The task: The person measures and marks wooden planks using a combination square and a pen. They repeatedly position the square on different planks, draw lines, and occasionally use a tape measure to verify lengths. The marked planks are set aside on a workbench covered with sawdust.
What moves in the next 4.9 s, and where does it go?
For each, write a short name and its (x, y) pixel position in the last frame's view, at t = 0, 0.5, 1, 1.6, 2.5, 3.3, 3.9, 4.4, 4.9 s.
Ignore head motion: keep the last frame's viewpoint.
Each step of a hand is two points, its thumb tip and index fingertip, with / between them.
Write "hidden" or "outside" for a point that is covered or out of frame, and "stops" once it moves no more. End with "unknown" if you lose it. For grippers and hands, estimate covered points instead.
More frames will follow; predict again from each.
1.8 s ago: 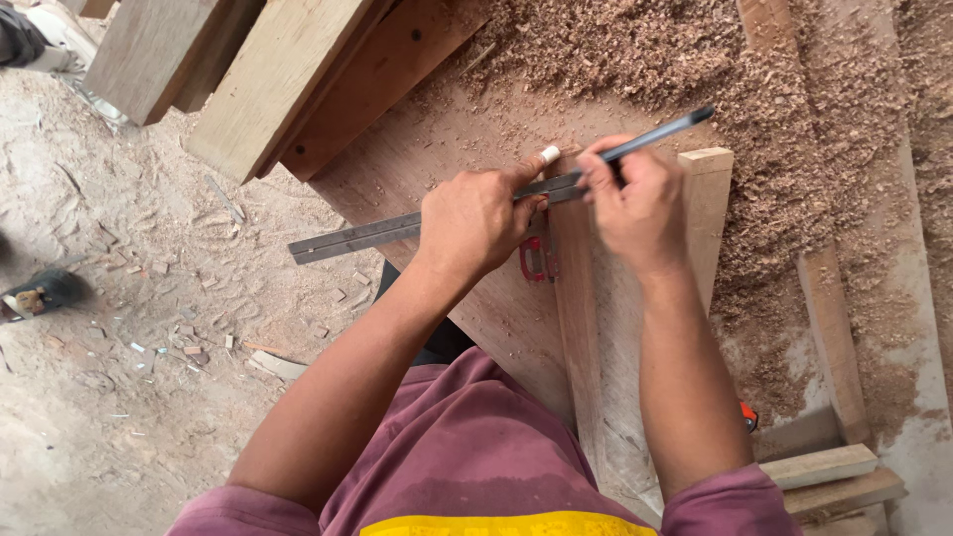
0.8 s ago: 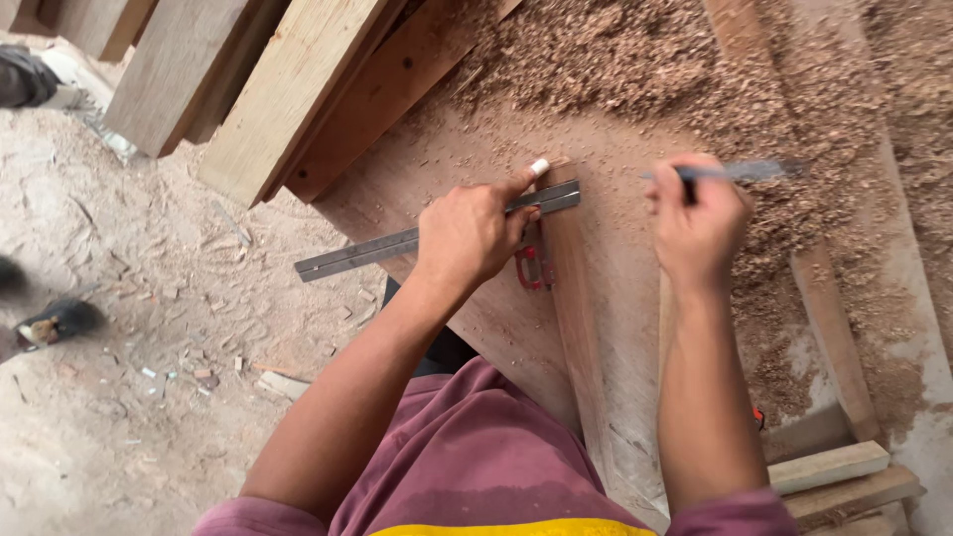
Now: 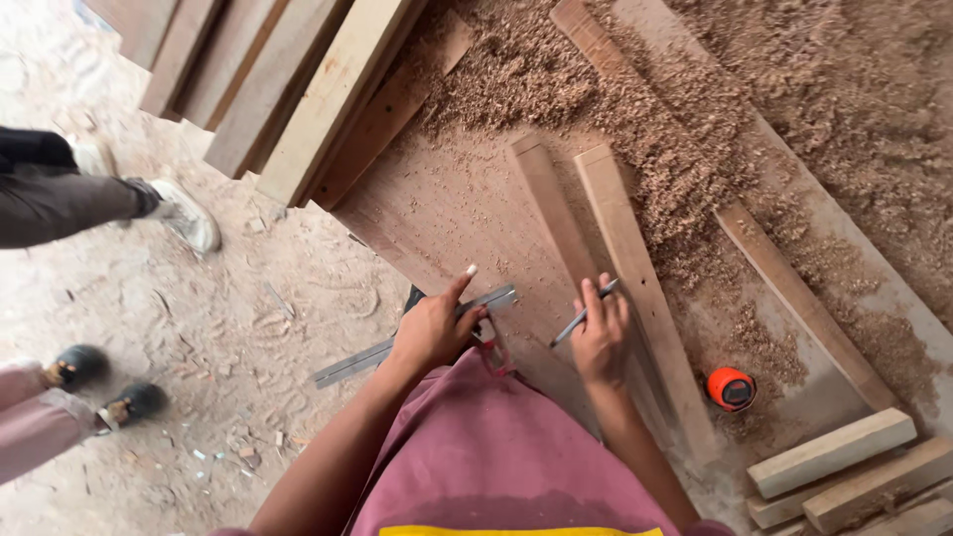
combination square with red head: (454, 319) (471, 317) (341, 231) (252, 191) (175, 273) (460, 264) (592, 197) (584, 205) (584, 205)
grey pen with black cap: (582, 314) (644, 330) (739, 368) (748, 356) (651, 401) (653, 407) (736, 422) (616, 395) (502, 420)
reddish-brown wooden plank: (588, 290) (630, 303) (646, 298) stops
pale yellow plank with a knot: (335, 92) (335, 92) (335, 92) (376, 16) (505, 309) (537, 323) (512, 304) stops
orange tape measure: (731, 389) (731, 389) (731, 389) (731, 389) (731, 389) (731, 389) (732, 367) (557, 372) (435, 376)
left hand: (482, 312)/(469, 269) (499, 316)/(488, 281) (346, 195)/(361, 215) (232, 145)/(264, 159) (195, 239)/(208, 226) (538, 266)/(521, 241) (649, 300)/(659, 254) (548, 410)/(549, 334) (450, 434)/(456, 361)
right hand: (573, 305)/(585, 284) (618, 316)/(658, 305) (763, 349)/(769, 352) (728, 342)/(774, 361) (607, 382)/(661, 390) (639, 380)/(695, 371) (716, 380)/(751, 385) (595, 359)/(589, 349) (475, 381)/(491, 380)

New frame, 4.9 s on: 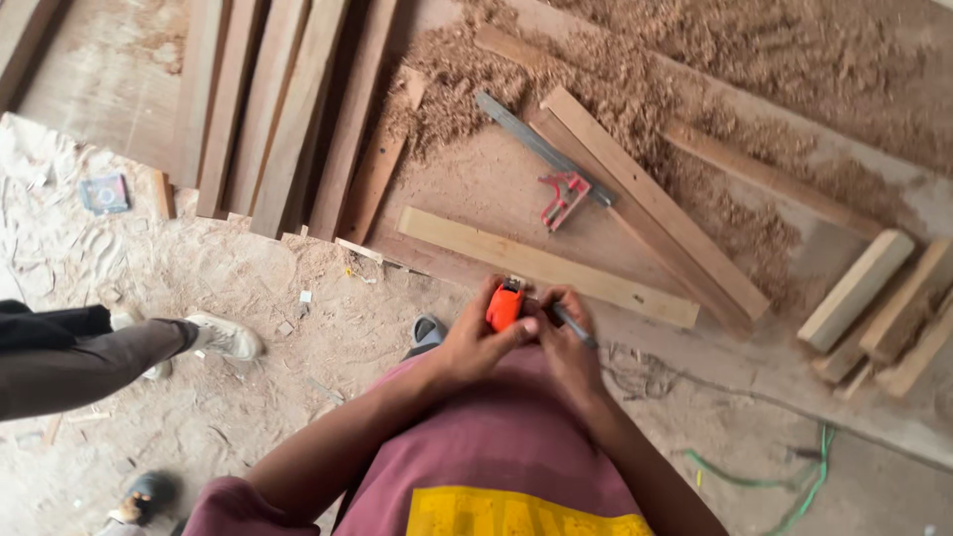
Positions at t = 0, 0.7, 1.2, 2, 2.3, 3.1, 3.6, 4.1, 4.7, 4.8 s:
grey pen with black cap: (572, 323) (693, 373) (741, 361) (705, 351) (698, 342) (710, 333) (708, 329) (690, 324) (638, 314) (604, 309)
orange tape measure: (506, 307) (524, 321) (432, 270) (406, 217) (391, 210) (370, 219) (380, 223) (378, 226) (391, 230) (396, 231)
left hand: (537, 332)/(518, 283) (541, 323)/(532, 322) (458, 268)/(443, 269) (434, 224)/(418, 220) (417, 216)/(399, 207) (397, 222)/(373, 212) (382, 215)/(381, 218) (382, 218)/(382, 223) (404, 231)/(399, 235) (406, 232)/(403, 236)
right hand: (538, 301)/(550, 298) (647, 347)/(670, 347) (730, 325)/(750, 336) (694, 324)/(712, 336) (689, 319)/(706, 332) (695, 310)/(717, 318) (699, 311)/(721, 315) (696, 314)/(709, 319) (615, 303)/(644, 284) (584, 305)/(605, 276)

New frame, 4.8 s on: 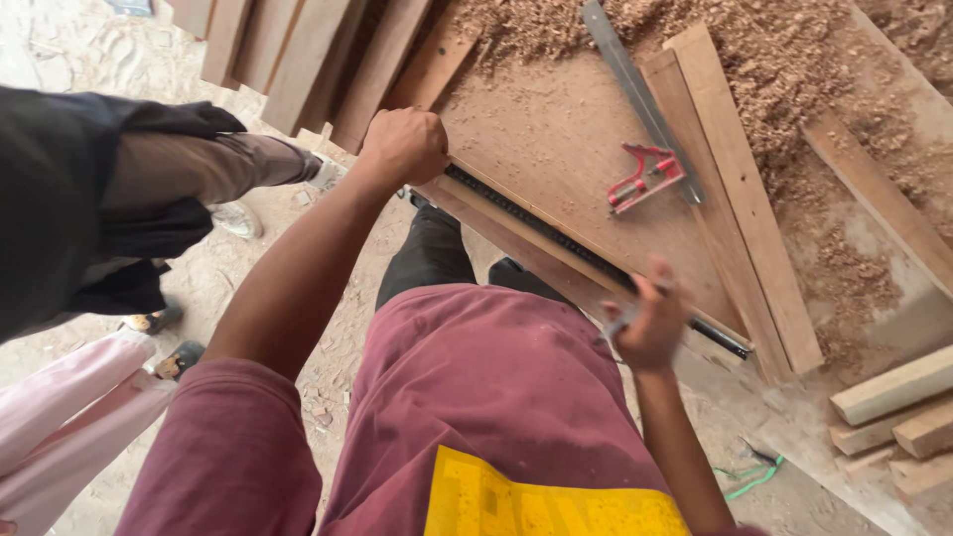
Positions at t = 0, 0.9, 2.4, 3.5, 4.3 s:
grey pen with black cap: (628, 316) (599, 273) (518, 222) (491, 242) (556, 193)
orange tape measure: (421, 153) (441, 162) (455, 169) stops
left hand: (433, 158)/(429, 162) (445, 161)/(443, 169) (465, 151)/(458, 164) (462, 150)/(453, 166) (454, 153)/(454, 166)
right hand: (607, 303)/(644, 279) (574, 270)/(600, 235) (481, 203)/(501, 202) (468, 222)/(480, 214) (518, 172)/(518, 163)

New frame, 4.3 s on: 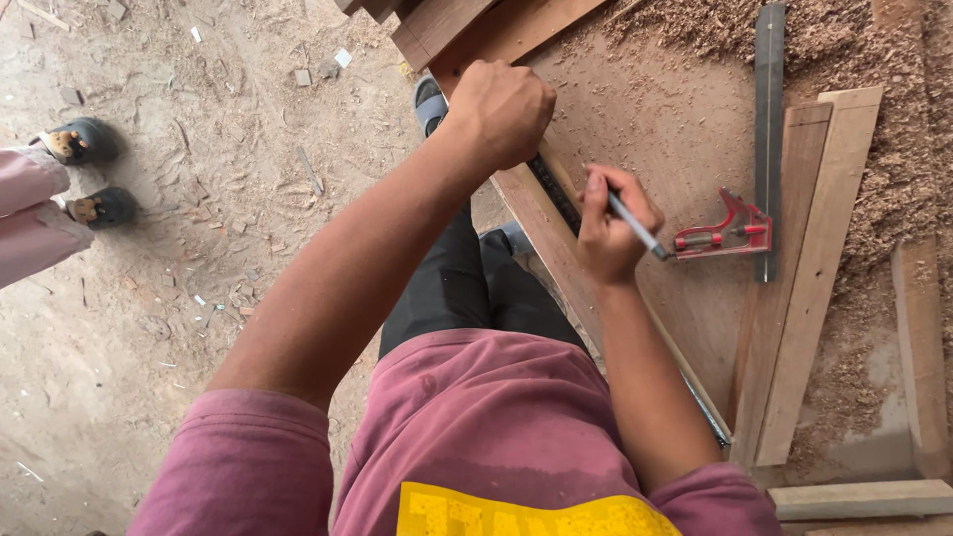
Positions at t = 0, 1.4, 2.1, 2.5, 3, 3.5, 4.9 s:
grey pen with black cap: (628, 217) (682, 470) (713, 479) (722, 470) (663, 395) outside hidden
pale yellow plank with a knot: (610, 268) (610, 268) (610, 268) (610, 268) (629, 319) (884, 519) outside
orange tape measure: (514, 128) (479, 117) (481, 123) (493, 109) (621, 135) (681, 234) hidden
left hand: (523, 115)/(516, 130) (495, 140)/(488, 122) (502, 146)/(498, 127) (515, 128)/(508, 118) (628, 175)/(650, 153) (673, 285)/(715, 213) outside
right hand: (595, 174)/(598, 163) (683, 441)/(702, 453) (712, 442)/(727, 461) (742, 457)/(759, 476) (648, 385)/(662, 384) outside/(891, 530) unknown

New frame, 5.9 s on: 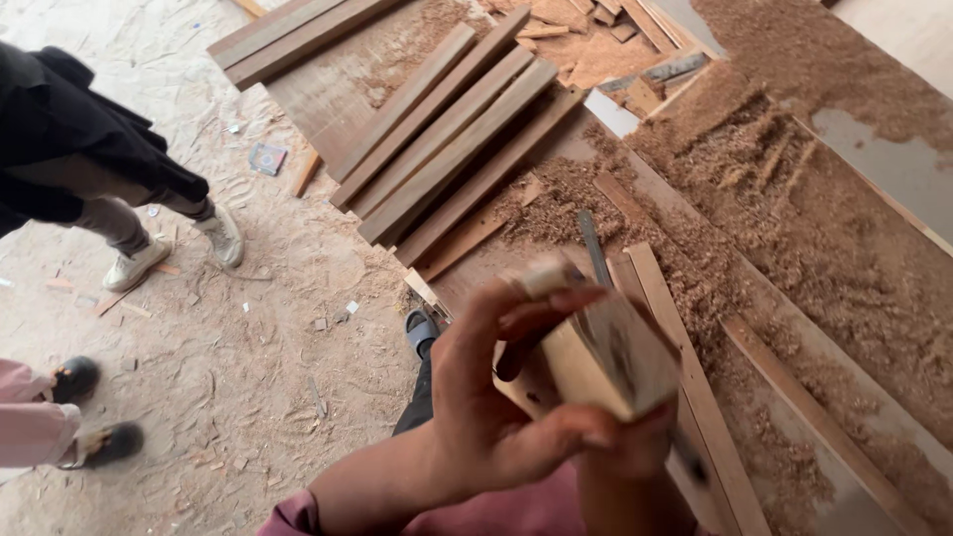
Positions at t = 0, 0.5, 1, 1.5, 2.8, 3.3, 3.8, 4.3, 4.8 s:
grey pen with black cap: (685, 451) (720, 337) (787, 329) (522, 309) (587, 330) (603, 340) (593, 346) (594, 338) (560, 326)
pale yellow plank with a knot: (596, 365) (605, 329) (656, 271) (469, 292) (537, 372) (538, 376) (534, 331) (541, 332) (523, 300)
left hand: (591, 451)/(523, 258) (571, 432)/(555, 294) (567, 345)/(558, 280) (540, 381)/(543, 372) (574, 441)/(523, 264) (578, 415)/(537, 298) (582, 333)/(456, 214) (544, 295)/(479, 225) (475, 288)/(391, 220)
right hand: (671, 416)/(558, 309) (719, 331)/(563, 266) (777, 265)/(722, 198) (471, 337)/(466, 251) (574, 374)/(525, 303) (589, 362)/(519, 302) (548, 338)/(517, 270) (548, 333)/(512, 295) (500, 312)/(511, 271)

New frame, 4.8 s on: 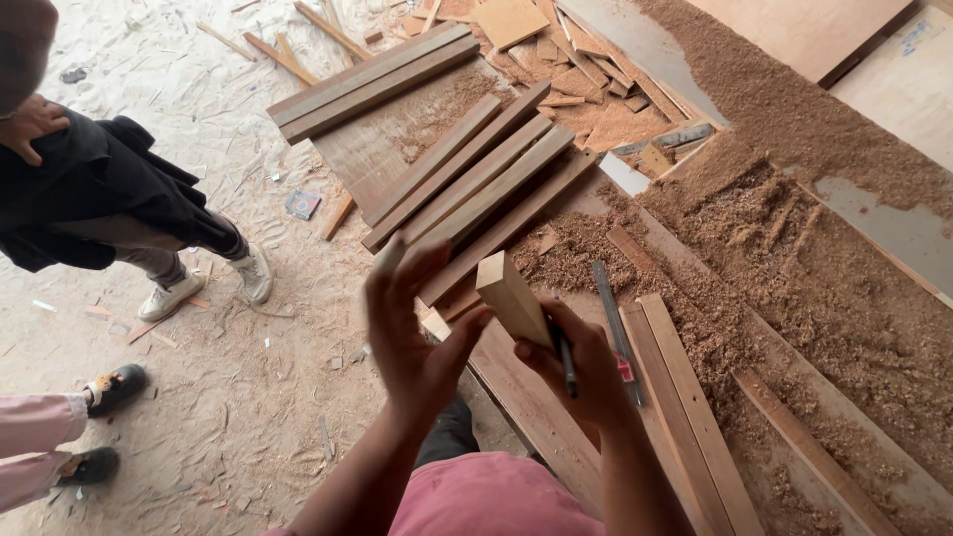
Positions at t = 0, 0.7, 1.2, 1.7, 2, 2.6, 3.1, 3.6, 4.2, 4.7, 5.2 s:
combination square with red head: (619, 339) (619, 339) (619, 339) (619, 339) (619, 339) (712, 309) (772, 293) (562, 313) (514, 313) (502, 287) (496, 261)
grey pen with black cap: (567, 362) (569, 419) (590, 420) (580, 439) (583, 444) (724, 452) (710, 451) stops
pale yellow plank with a knot: (533, 331) (531, 379) (576, 391) (603, 466) (608, 478) (604, 467) (604, 467) (604, 467) (604, 467) (591, 453) (585, 445)
left hand: (491, 318)/(424, 256) (484, 290)/(477, 261) (505, 304)/(490, 289) (525, 360)/(517, 359) (523, 374)/(504, 376) (637, 395)/(645, 346) (669, 387)/(631, 330) (510, 393)/(485, 376) (508, 388)/(496, 367) (506, 370)/(498, 363) (509, 367)/(503, 352)
right hand: (512, 345)/(524, 310) (529, 412)/(533, 385) (553, 409)/(588, 376) (557, 441)/(582, 406) (559, 443)/(584, 411) (724, 440)/(727, 416) (669, 438)/(702, 410) (537, 423)/(533, 399) (529, 402)/(536, 393) (521, 382)/(544, 360) (521, 379)/(541, 355)

